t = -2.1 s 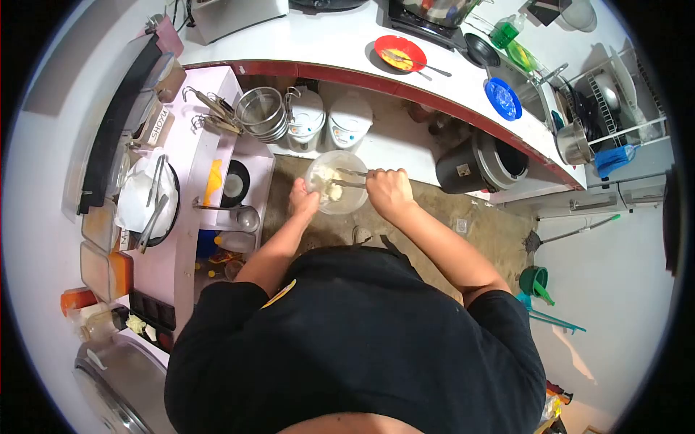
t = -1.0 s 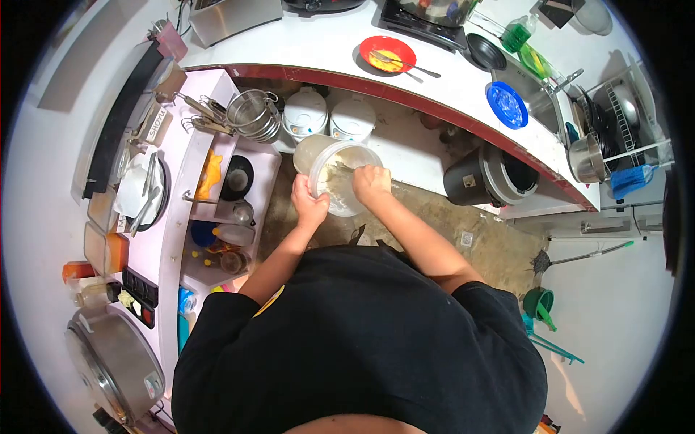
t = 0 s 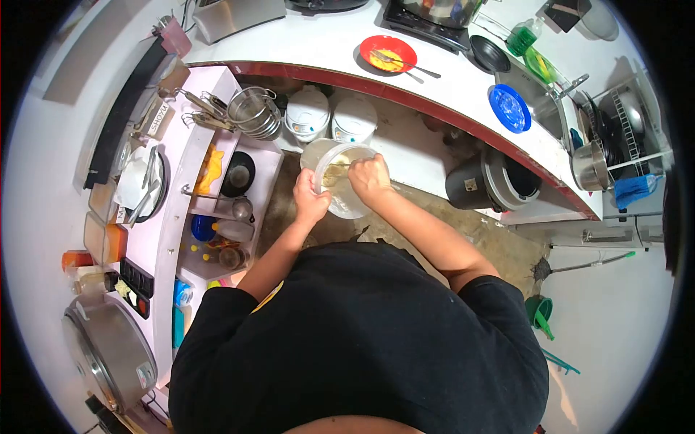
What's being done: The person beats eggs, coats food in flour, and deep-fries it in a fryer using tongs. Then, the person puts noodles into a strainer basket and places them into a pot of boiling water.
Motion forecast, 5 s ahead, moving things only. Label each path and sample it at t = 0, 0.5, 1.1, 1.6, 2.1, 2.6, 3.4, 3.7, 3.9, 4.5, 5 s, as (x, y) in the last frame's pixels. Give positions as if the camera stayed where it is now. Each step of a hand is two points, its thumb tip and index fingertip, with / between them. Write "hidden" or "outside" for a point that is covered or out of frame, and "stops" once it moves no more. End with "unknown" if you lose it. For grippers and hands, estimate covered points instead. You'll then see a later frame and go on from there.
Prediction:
translucent plastic flour container: (343, 179) (354, 170) (345, 140) (258, 34) (226, 30) (225, 29) (369, 127) (360, 169) (359, 176) (347, 188) (346, 186)
flour-dusted metal tongs: (342, 169) (364, 159) (391, 122) outside outside outside (358, 131) (373, 157) (364, 169) (351, 171) (355, 171)
flour-coated food piece: (330, 173) (336, 161) (349, 128) outside outside hidden hidden hidden hidden hidden hidden
left hand: (322, 189)/(313, 182) (331, 183)/(323, 178) (321, 142)/(315, 145) (205, 22)/(223, 27) (192, 44)/(206, 48) (190, 42)/(204, 50) (339, 136)/(320, 137) (333, 175)/(318, 179) (338, 178)/(323, 183) (327, 199)/(321, 192) (327, 197)/(320, 191)
right hand: (360, 177)/(360, 177) (382, 167)/(391, 165) (422, 129)/(424, 116) outside outside outside (388, 134)/(392, 135) (406, 160)/(407, 163) (389, 171)/(392, 169) (369, 181)/(368, 180) (371, 183)/(370, 182)

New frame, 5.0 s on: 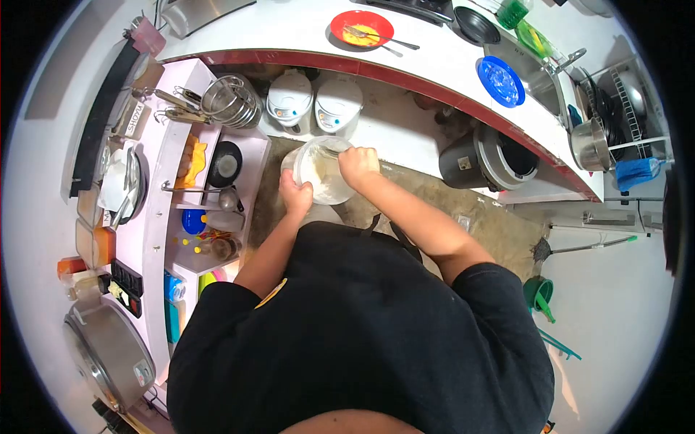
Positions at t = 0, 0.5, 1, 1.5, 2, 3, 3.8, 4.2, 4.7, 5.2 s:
translucent plastic flour container: (323, 170) (317, 157) (318, 159) (318, 149) (323, 144) (327, 142) (327, 150) (323, 151) (324, 147) (326, 146)
flour-dusted metal tongs: (330, 154) (326, 145) (317, 149) (310, 145) (320, 139) (334, 136) (322, 138) (327, 147) stops
left hand: (303, 183)/(295, 177) (292, 176)/(287, 171) (295, 177)/(290, 171) (296, 169)/(289, 161) (297, 162)/(291, 156) (303, 159)/(296, 154) (302, 163)/(295, 158) (299, 167)/(292, 162) (300, 161)/(293, 156) (300, 160)/(293, 155)
right hand: (348, 166)/(347, 165) (350, 157)/(352, 158) (330, 158)/(337, 155) (325, 160)/(327, 161) (338, 156)/(338, 157) (347, 155)/(349, 147) (335, 144)/(341, 142) (341, 157)/(342, 158) (344, 147)/(344, 147) (348, 148)/(348, 149)

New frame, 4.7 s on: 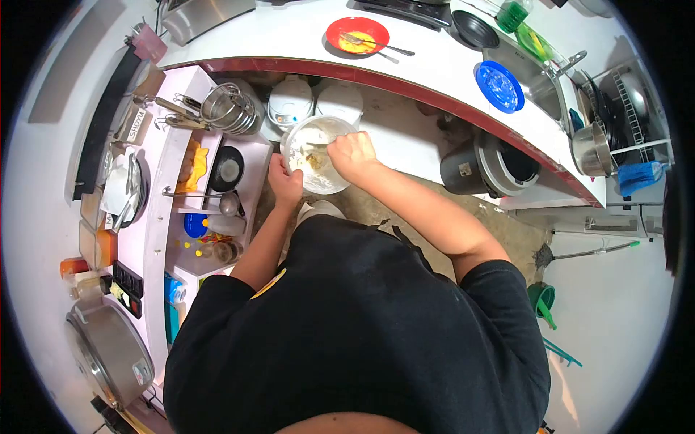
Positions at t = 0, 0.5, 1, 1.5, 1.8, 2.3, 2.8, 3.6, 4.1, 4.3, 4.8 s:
translucent plastic flour container: (319, 155) (321, 154) (319, 155) (323, 155) (309, 143) (330, 171) stops
flour-dusted metal tongs: (318, 149) (320, 153) (319, 149) (323, 145) (318, 145) (331, 161) (331, 164) (334, 157) (328, 151) (335, 159) (328, 159)
left hand: (295, 170)/(289, 165) (295, 169)/(288, 163) (294, 169)/(286, 163) (295, 167)/(290, 159) (277, 144)/(272, 139) (303, 173)/(300, 167) (307, 167)/(306, 158) (307, 174)/(304, 166) stops
right hand: (338, 155)/(338, 156) (342, 157)/(342, 157) (339, 157)/(341, 158) (334, 155)/(338, 155) (339, 154)/(341, 156) (352, 167)/(354, 169) (346, 167)/(350, 169) (350, 162)/(352, 164) (348, 154)/(348, 157) (352, 163)/(352, 164) (351, 166)/(352, 168)

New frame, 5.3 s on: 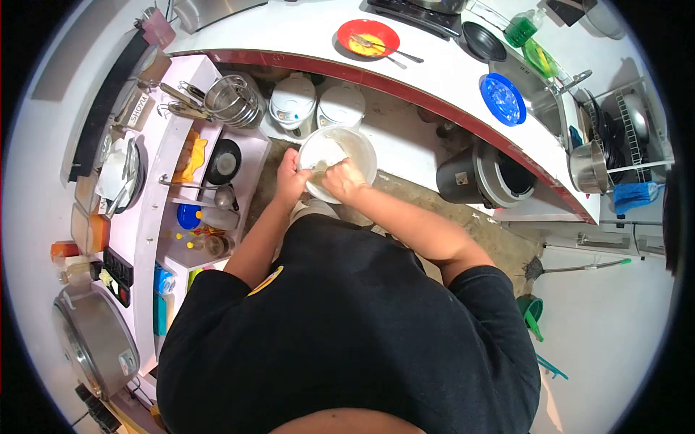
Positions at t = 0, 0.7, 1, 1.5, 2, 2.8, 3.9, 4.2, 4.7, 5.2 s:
translucent plastic flour container: (337, 164) (335, 159) (334, 163) (330, 167) (327, 168) (330, 165) (342, 148) (341, 146) (309, 126) (217, 35)
flour-dusted metal tongs: (321, 174) (343, 160) (337, 160) (333, 158) (326, 162) (327, 156) (340, 148) (337, 144) (344, 117) outside
flour-coated food piece: hidden hidden hidden hidden hidden (320, 170) (327, 146) (324, 142) (306, 128) outside
left hand: (308, 174)/(303, 165) (306, 160)/(302, 153) (306, 164)/(304, 157) (304, 169)/(301, 159) (301, 170)/(298, 159) (302, 168)/(299, 157) (315, 154)/(308, 145) (315, 151)/(309, 143) (279, 133)/(273, 131) (160, 15)/(177, 17)
right hand: (334, 185)/(338, 184) (362, 168)/(364, 171) (356, 166)/(359, 168) (352, 163)/(354, 166) (345, 169)/(348, 171) (347, 166)/(350, 167) (354, 164)/(356, 163) (357, 161)/(359, 157) (373, 127)/(380, 117) unknown

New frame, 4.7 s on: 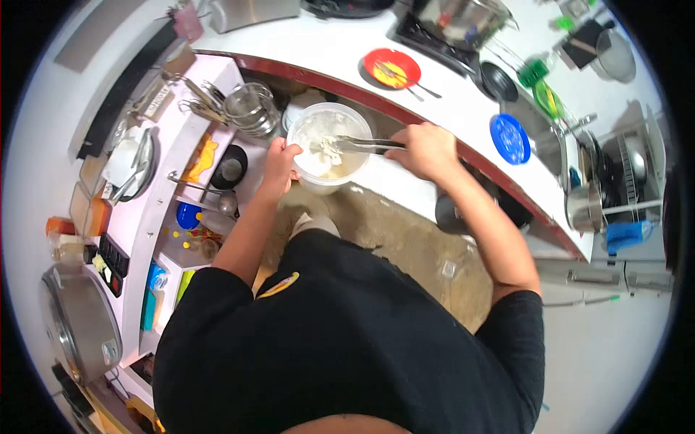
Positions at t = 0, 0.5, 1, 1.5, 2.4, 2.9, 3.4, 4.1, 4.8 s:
translucent plastic flour container: (329, 148) (256, 42) (231, 11) (214, 16) (280, 70) (294, 201) (275, 218) (224, 298) (208, 352)
flour-dusted metal tongs: (367, 144) outside outside outside (317, 43) (299, 203) (279, 218) hidden hidden
round blue lid: (510, 139) (510, 139) (510, 139) (510, 139) (510, 139) (509, 138) (382, 175) (228, 288) (217, 335)
flour-coated food piece: (330, 150) outside outside outside hidden hidden hidden hidden hidden
left hand: (300, 149)/(294, 147) (203, 9)/(218, 15) (205, 10)/(206, 23) (190, 21)/(193, 33) (214, 53)/(241, 57) (270, 207)/(267, 209) (252, 223)/(250, 228) (206, 304)/(199, 295) (204, 313)/(221, 317)
right hand: (393, 157)/(401, 149) outside outside outside (324, 6)/outside (496, 153)/(510, 148) (397, 187)/(405, 189) (229, 287)/(238, 268) (197, 329)/(189, 311)

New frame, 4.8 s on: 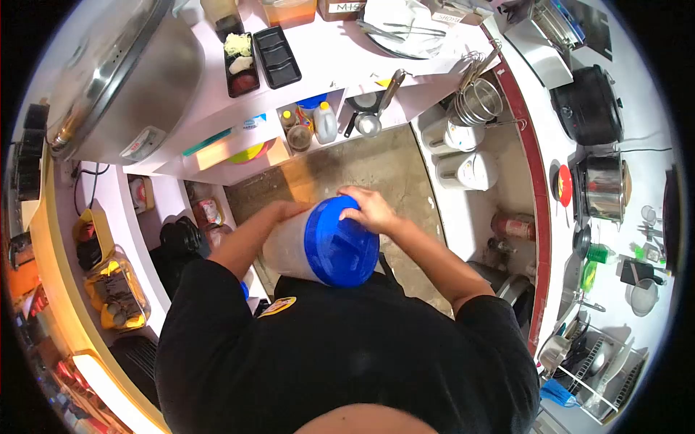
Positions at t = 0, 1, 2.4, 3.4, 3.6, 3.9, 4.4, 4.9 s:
translucent plastic flour container: (299, 245) (286, 215) hidden hidden hidden hidden hidden hidden
round blue lid: (342, 241) (322, 189) hidden hidden hidden hidden hidden hidden
short metal tongs: hidden hidden hidden (576, 58) (584, 56) (592, 56) (590, 63) (588, 61)
left hand: (324, 204)/(327, 219) (289, 182)/(296, 189) (357, 179)/(357, 176) (560, 53)/(558, 53) (562, 60)/(560, 59) (564, 55)/(562, 55) (566, 57)/(563, 54) (559, 59)/(557, 55)
right hand: (340, 222)/(340, 196) (317, 177)/(329, 191) (425, 196)/(430, 199) (576, 63)/(575, 57) (585, 69)/(585, 61) (595, 62)/(595, 60) (588, 60)/(595, 68) (585, 60)/(593, 67)

